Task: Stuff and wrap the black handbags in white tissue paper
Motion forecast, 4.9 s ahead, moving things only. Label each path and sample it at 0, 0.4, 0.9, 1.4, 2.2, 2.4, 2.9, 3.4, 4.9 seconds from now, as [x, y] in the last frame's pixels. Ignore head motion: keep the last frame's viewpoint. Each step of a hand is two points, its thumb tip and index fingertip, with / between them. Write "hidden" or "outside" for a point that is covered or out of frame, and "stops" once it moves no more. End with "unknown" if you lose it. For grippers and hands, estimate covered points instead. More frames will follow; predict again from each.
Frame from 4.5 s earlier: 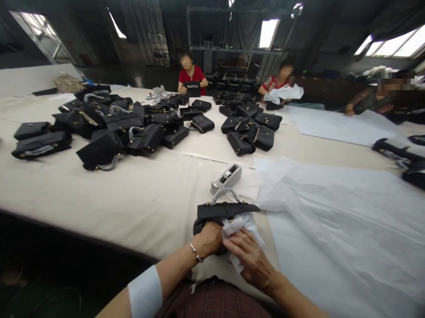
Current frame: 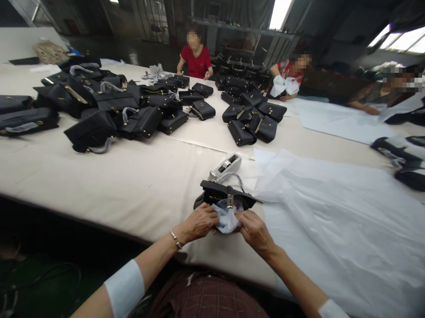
black handbag with gold clasp: [226, 200] [227, 202] [226, 202] [220, 234] [216, 213] [216, 216] [215, 211] [221, 218] [214, 220]
crumpled white tissue paper: [226, 219] [224, 210] [225, 215] [224, 217] [220, 207] hidden hidden hidden hidden
left hand: [216, 225]/[214, 226] [217, 218]/[215, 218] [219, 229]/[221, 216] [218, 211]/[212, 214] [218, 211]/[217, 216] [215, 203]/[215, 208] [214, 203]/[215, 208] [223, 201]/[219, 207] [200, 199]/[202, 211]
right hand: [238, 223]/[232, 221] [236, 215]/[237, 220] [229, 234]/[226, 222] [230, 218]/[231, 223] [224, 208]/[222, 215] [224, 200]/[220, 205] [224, 200]/[219, 199] [240, 183]/[238, 183] [212, 243]/[210, 230]

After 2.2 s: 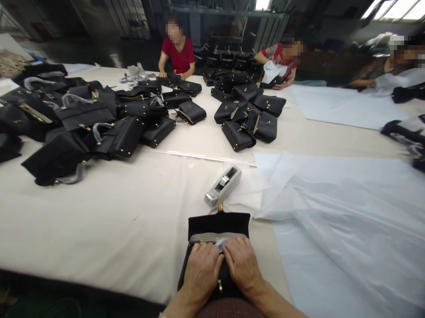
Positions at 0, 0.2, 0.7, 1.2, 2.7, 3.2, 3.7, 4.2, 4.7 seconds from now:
black handbag with gold clasp: [218, 252] [218, 251] [216, 242] [224, 253] [215, 265] [219, 268] [220, 259] stops
small white tissue sheet: hidden hidden hidden hidden [223, 260] [222, 269] [219, 265] [220, 266] [222, 264]
left hand: [219, 251]/[218, 256] [216, 232]/[216, 238] [214, 228]/[216, 233] [225, 230]/[221, 237] [195, 240]/[200, 249] [200, 261]/[206, 250] [199, 266]/[200, 257] [199, 268]/[199, 260] [224, 296]/[226, 275]
right hand: [226, 244]/[225, 252] [226, 229]/[222, 233] [226, 227]/[220, 225] [243, 205]/[241, 203] [215, 298]/[211, 278] [224, 285]/[216, 272] [224, 276]/[218, 268] [223, 274]/[223, 268] [225, 276]/[223, 271]

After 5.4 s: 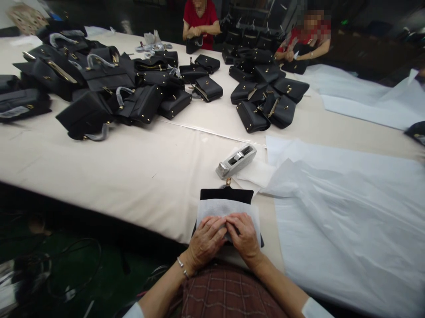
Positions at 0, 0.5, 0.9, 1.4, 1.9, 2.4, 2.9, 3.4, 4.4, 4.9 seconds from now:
black handbag with gold clasp: [226, 215] [226, 214] [225, 213] [227, 214] [227, 214] [228, 215] [229, 217] [231, 225] [231, 217] [234, 215]
left hand: [224, 237]/[228, 229] [228, 234]/[229, 227] [225, 227]/[224, 225] [225, 225]/[225, 224] [225, 228]/[229, 221] [226, 231]/[229, 220] [228, 232]/[234, 225] [233, 258]/[236, 227] [238, 239]/[241, 215] [241, 243]/[244, 214]
right hand: [228, 222]/[225, 221] [228, 219]/[226, 219] [226, 219]/[222, 219] [229, 217]/[227, 219] [230, 217]/[229, 220] [230, 215]/[230, 218] [232, 219]/[231, 219] [235, 218]/[235, 218] [238, 209]/[233, 205] [244, 206]/[241, 203]

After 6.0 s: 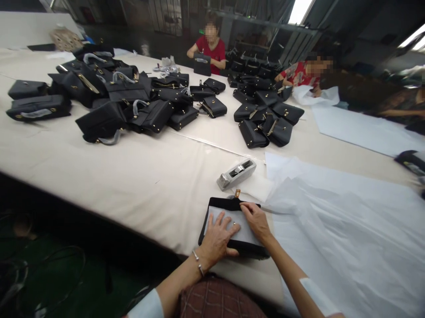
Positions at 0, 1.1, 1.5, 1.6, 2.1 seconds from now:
right hand: [241, 204]/[239, 203] [238, 224]/[236, 220] [237, 228]/[234, 226] stops

